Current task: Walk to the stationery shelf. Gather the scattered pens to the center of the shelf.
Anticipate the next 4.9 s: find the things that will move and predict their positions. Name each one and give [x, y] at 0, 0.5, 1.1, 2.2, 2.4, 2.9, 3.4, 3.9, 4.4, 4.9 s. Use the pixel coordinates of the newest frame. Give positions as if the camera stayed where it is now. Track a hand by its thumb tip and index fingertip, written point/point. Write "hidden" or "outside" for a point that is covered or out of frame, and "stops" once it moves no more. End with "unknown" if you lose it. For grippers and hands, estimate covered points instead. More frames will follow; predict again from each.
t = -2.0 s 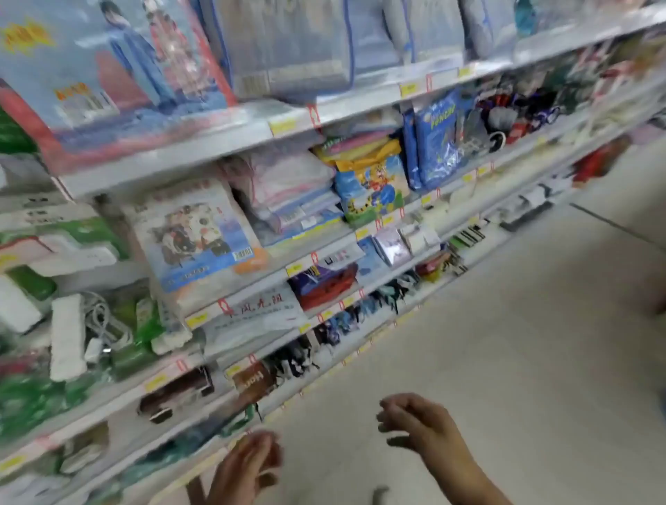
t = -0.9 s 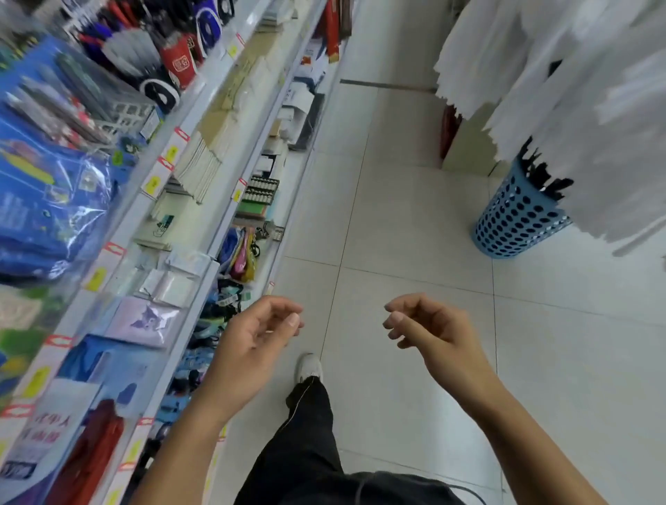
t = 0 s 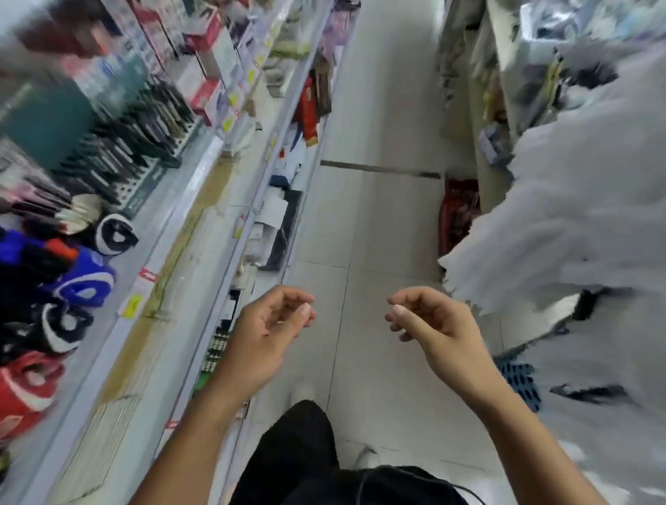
left hand: [305, 309]/[314, 304] [346, 85]/[352, 82] outside outside outside outside [551, 10]/outside [557, 15]/[550, 9] stops
right hand: [395, 310]/[391, 306] [421, 108]/[417, 103] outside outside outside outside [565, 23]/[563, 51] [566, 31]/[562, 59] [566, 33]/[566, 56] [573, 27]/[572, 50]

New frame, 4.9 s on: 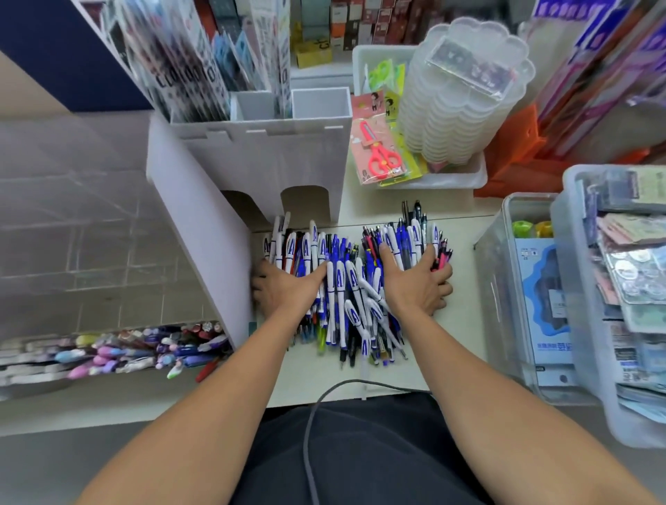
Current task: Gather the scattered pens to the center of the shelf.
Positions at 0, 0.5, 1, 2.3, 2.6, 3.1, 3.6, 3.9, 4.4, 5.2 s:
blue ballpoint pen: hidden hidden hidden hidden hidden hidden hidden [411, 377] [396, 366] [447, 329]
left hand: [324, 260]/[264, 265] [323, 260]/[262, 261] [345, 337]/[270, 267] [287, 364]/[329, 350] [303, 362]/[332, 354] [299, 342]/[317, 338] [280, 306]/[292, 290] [306, 339]/[298, 339] [325, 395]/[312, 372] [313, 309]/[302, 293]
right hand: [383, 245]/[431, 247] [360, 244]/[400, 238] [396, 314]/[405, 309] [404, 356]/[414, 347] [425, 346]/[416, 340] [427, 304]/[429, 295] [394, 285]/[407, 274] [420, 367]/[410, 357] [413, 363]/[412, 355] [427, 287]/[446, 297]

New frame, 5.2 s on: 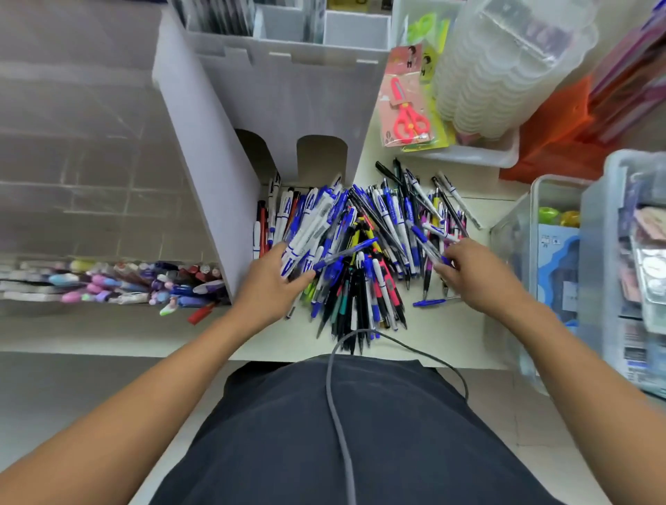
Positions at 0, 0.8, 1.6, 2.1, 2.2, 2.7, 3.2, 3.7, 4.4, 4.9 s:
pile of assorted pens: [362, 245] [360, 237] [364, 236] [363, 231] [364, 231] [367, 228] [371, 221] [372, 226] [371, 225] [375, 217]
blue ballpoint pen: [437, 302] [437, 302] [437, 302] [437, 302] [437, 302] [437, 302] [437, 302] [456, 310] hidden hidden
left hand: [315, 269]/[306, 251] [289, 243]/[273, 228] [322, 250]/[265, 220] [350, 289]/[277, 216] [349, 282]/[277, 214] [348, 262]/[271, 219] [350, 253]/[273, 215] [355, 252]/[277, 212] [352, 252]/[280, 210] [344, 247]/[282, 206]
right hand: [435, 263]/[454, 275] [360, 300]/[413, 267] [363, 283]/[407, 276] [349, 295]/[383, 287] [342, 313]/[381, 288] [356, 287]/[391, 274] [358, 256]/[395, 250] [425, 287]/[475, 297] [403, 281]/[445, 289] [378, 251]/[412, 256]

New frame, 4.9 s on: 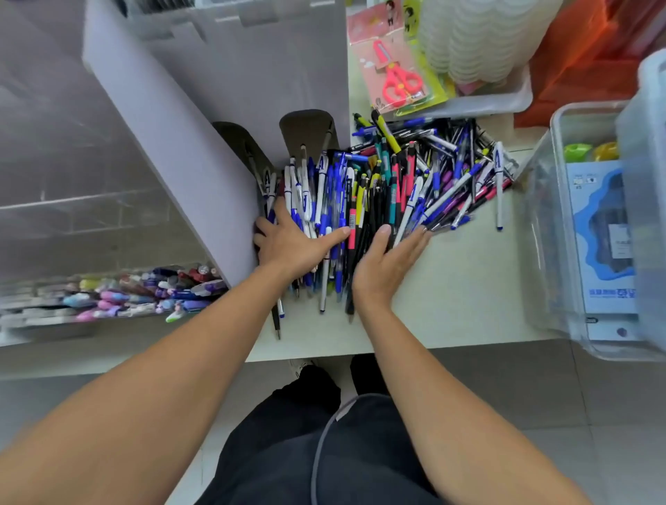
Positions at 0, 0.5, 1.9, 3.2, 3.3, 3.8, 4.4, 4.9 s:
left hand: [348, 228]/[279, 197] [308, 239]/[278, 209] [281, 324]/[272, 323] [277, 333]/[276, 310] [270, 337]/[275, 310] [276, 349]/[275, 316] [253, 441]/[249, 442] [298, 392]/[298, 388]
right hand: [386, 227]/[426, 228] [335, 276]/[388, 235] [345, 281]/[348, 295] [318, 312]/[328, 319] [313, 317]/[326, 327] [312, 317]/[328, 332] [287, 413]/[292, 415] [324, 367]/[329, 367]

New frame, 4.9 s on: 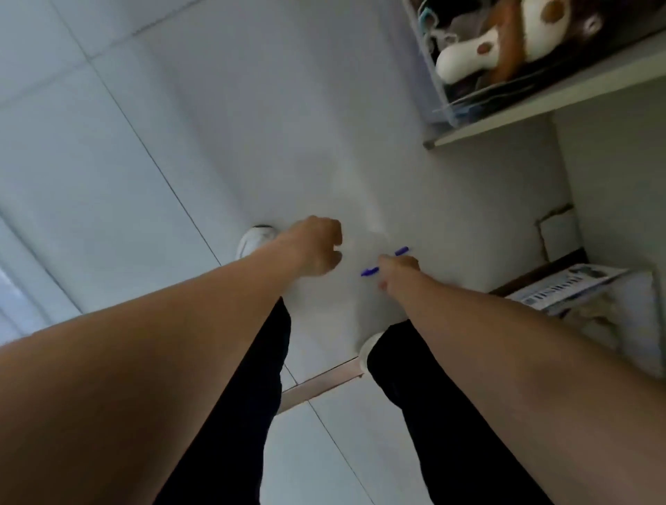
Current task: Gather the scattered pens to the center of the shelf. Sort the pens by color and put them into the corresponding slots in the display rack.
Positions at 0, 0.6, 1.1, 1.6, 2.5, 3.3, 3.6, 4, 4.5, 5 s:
clear pen with blue grip: [385, 261] [647, 292] hidden hidden hidden hidden hidden hidden hidden hidden
left hand: [339, 248]/[339, 239] [601, 349]/[562, 324] unknown
right hand: [377, 261]/[382, 270] [616, 289]/[660, 299] unknown

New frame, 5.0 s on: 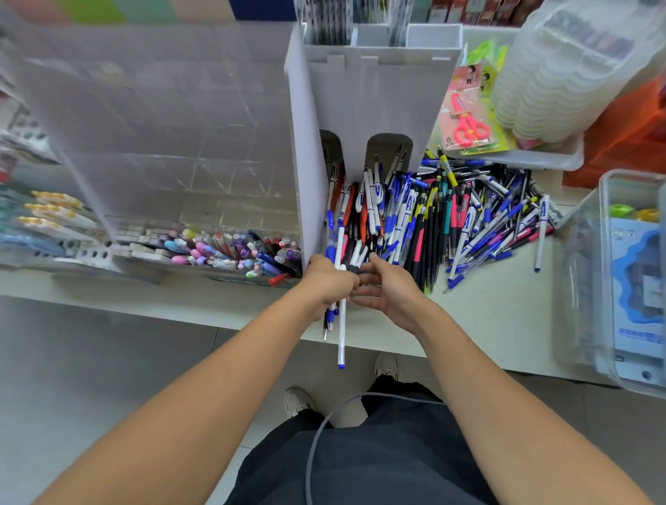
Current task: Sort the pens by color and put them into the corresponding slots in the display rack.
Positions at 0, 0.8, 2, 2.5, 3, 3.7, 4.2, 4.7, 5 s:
handful of assorted pens: [338, 266] [342, 286] [388, 226] [384, 236] [379, 222] [386, 195] [374, 237] [288, 218] [128, 205]
white and black pens: hidden hidden hidden hidden hidden hidden hidden [326, 200] [204, 129]
left hand: [360, 287]/[337, 271] [346, 322]/[344, 301] [379, 259]/[384, 239] [392, 263]/[391, 248] [405, 234]/[405, 228] [416, 222]/[407, 203] [407, 264]/[402, 251] [335, 229]/[322, 209] [161, 181]/[181, 194]
right hand: [369, 257]/[357, 273] [359, 244]/[352, 244] [420, 196]/[432, 167] [404, 190]/[401, 196] [477, 175]/[448, 176] [488, 182]/[482, 164] [382, 162]/[359, 163] [318, 175]/[324, 185] [204, 67]/[212, 75]

